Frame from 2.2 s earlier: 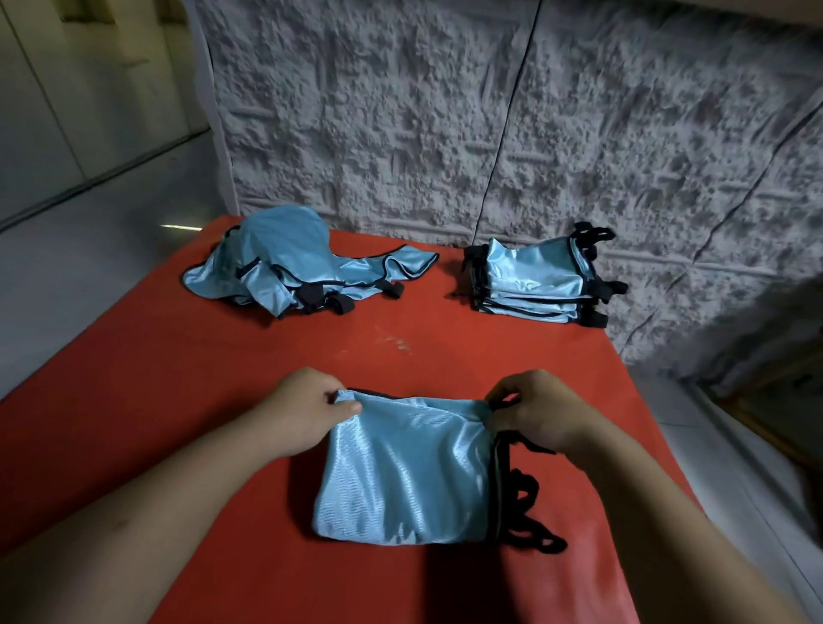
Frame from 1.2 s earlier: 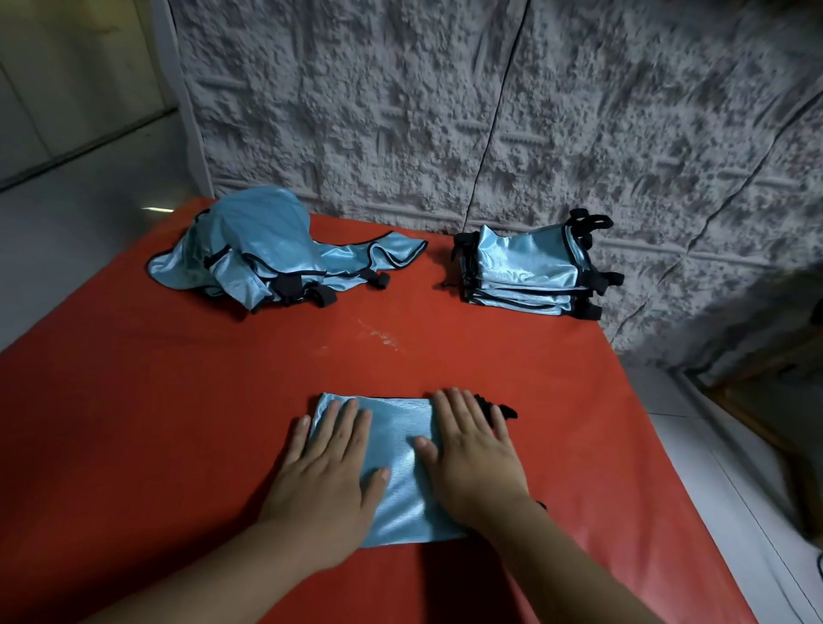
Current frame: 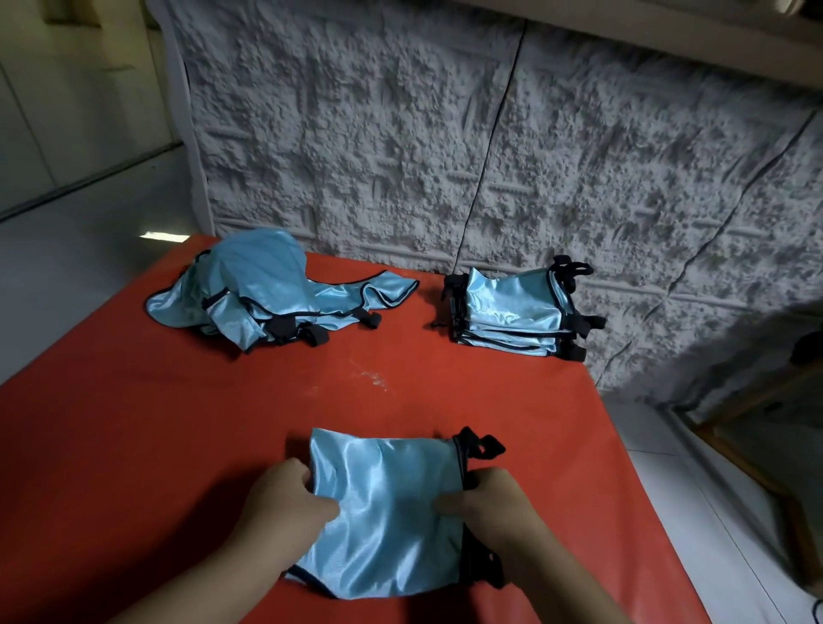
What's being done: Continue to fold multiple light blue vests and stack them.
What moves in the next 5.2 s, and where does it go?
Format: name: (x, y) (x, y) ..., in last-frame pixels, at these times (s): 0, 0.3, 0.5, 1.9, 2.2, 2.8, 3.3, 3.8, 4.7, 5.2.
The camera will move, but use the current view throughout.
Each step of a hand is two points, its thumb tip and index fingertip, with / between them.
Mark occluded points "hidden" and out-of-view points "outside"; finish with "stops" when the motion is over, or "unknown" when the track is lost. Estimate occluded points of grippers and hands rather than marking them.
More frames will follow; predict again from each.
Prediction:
light blue vest with black trim: (388, 512) (400, 508) (424, 484) (501, 296) (512, 299) stops
light blue vest with black trim: (240, 288) (240, 288) (240, 288) (240, 288) (240, 288) (231, 272) (370, 425) (374, 444) (356, 434) (313, 421)
left hand: (332, 509)/(316, 498) (336, 498)/(354, 459) (370, 479)/(390, 448) (416, 325)/(416, 312) (290, 333)/(294, 298) (293, 310)/(287, 301) (327, 456)/(327, 431) (255, 446)/(242, 402) (320, 413)/(331, 400) (441, 435)/(424, 452)
right hand: (435, 517)/(436, 512) (462, 505)/(447, 484) (493, 493)/(474, 455) (502, 293)/(520, 279) (328, 338)/(332, 313) (287, 320)/(283, 317) (512, 438)/(501, 446) (408, 614)/(424, 547) (533, 413)/(522, 413) (467, 436)/(465, 411)

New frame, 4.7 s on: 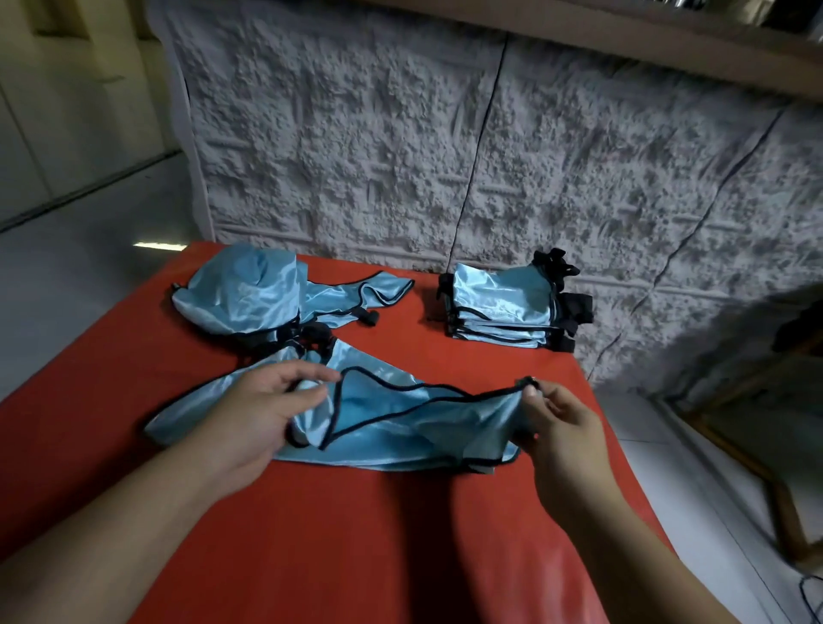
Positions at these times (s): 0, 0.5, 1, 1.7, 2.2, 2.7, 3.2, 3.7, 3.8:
light blue vest with black trim: (360, 418) (319, 406) (326, 407) (356, 417) (350, 416) (349, 418) (368, 418) (348, 328) (363, 319)
left hand: (328, 397)/(338, 384) (439, 413)/(424, 429) (422, 405)/(442, 399) (398, 378)/(389, 347) (354, 396)/(348, 379) (351, 365)/(334, 370) (311, 354)/(314, 341) unknown
right hand: (523, 393)/(513, 392) (463, 414)/(460, 391) (432, 403)/(423, 430) (492, 361)/(514, 352) (479, 408)/(467, 385) (479, 392)/(476, 388) (509, 331)/(522, 361) unknown

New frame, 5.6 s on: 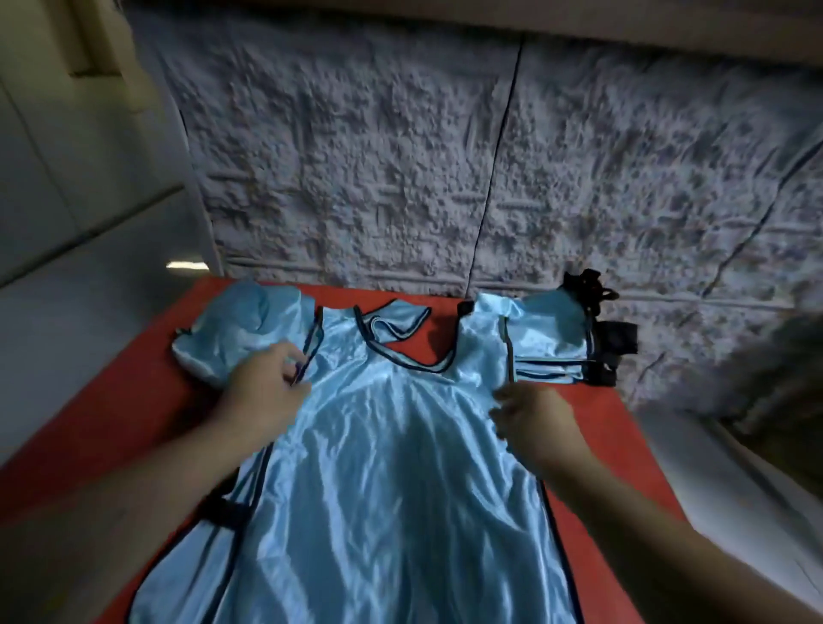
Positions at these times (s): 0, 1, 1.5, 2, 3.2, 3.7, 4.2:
light blue vest with black trim: (392, 489) (392, 563) (372, 530) (365, 532) (406, 549) (404, 559) hidden
left hand: (309, 385)/(302, 369) outside (179, 524)/(183, 540) (185, 598)/(177, 603) outside (232, 623)/outside unknown
right hand: (496, 406)/(492, 392) outside outside outside outside outside unknown

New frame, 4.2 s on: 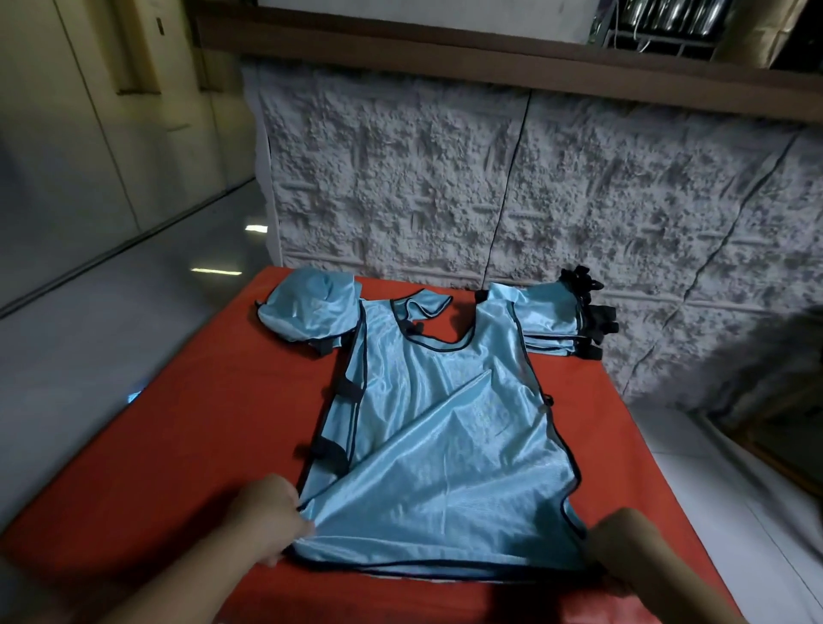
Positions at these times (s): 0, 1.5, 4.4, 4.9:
light blue vest with black trim: hidden hidden (433, 496) (432, 543)

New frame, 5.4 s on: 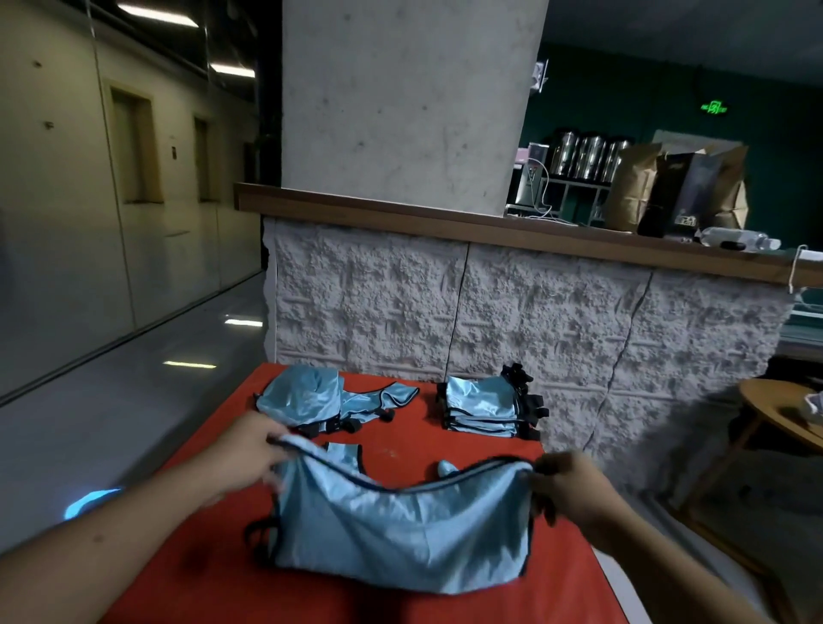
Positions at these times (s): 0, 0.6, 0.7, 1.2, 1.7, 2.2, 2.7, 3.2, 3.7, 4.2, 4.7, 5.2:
light blue vest with black trim: (399, 530) (412, 431) (411, 413) (418, 288) (387, 443) (383, 578) (396, 524) (394, 537) (392, 531) stops
left hand: (286, 458)/(282, 463) (319, 352)/(302, 352) (321, 324)/(312, 326) (322, 195)/(322, 191) (279, 406)/(276, 404) (242, 600)/(239, 592) (323, 446)/(320, 454) (335, 441)/(325, 437) (357, 479)/(349, 456) (340, 531)/(329, 515) (290, 556)/(271, 530) (319, 562)/(312, 526)
right hand: (525, 484)/(537, 499) (520, 362)/(525, 371) (517, 339)/(518, 346) (532, 226)/(538, 224) (520, 447)/(524, 445) outside/(544, 614) (483, 475)/(500, 483) (474, 463)/(481, 464) (449, 503)/(468, 484) (438, 561)/(447, 537) (500, 593)/(517, 607) (484, 594)/(489, 584)

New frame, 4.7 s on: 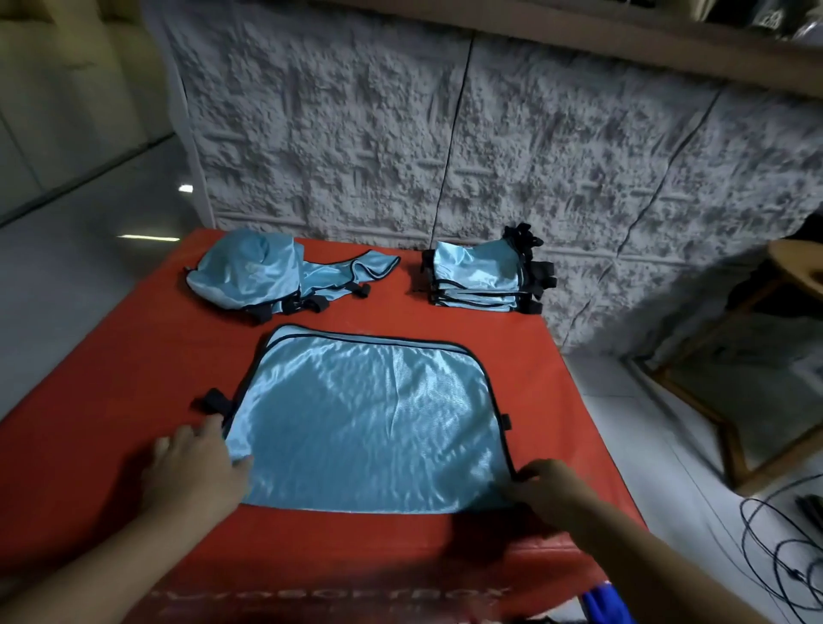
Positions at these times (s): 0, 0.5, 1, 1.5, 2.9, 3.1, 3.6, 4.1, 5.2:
light blue vest with black trim: (369, 425) (374, 427) (360, 427) (358, 426) (360, 422) (364, 419) (368, 412) (368, 412) (284, 409)
left hand: (242, 464)/(215, 436) (278, 471)/(265, 431) (480, 462)/(473, 432) (465, 465)/(455, 453) (478, 441)/(471, 410) (473, 443)/(475, 403) (468, 455)/(465, 420) (356, 401)/(349, 366) (217, 448)/(200, 444)
right hand: (499, 488)/(517, 501) (482, 496)/(486, 481) (499, 500)/(500, 477) (490, 486)/(500, 480) (516, 441)/(494, 413) (503, 434)/(502, 433) (533, 408)/(516, 395) (409, 404)/(420, 377) (282, 348)/(266, 335)

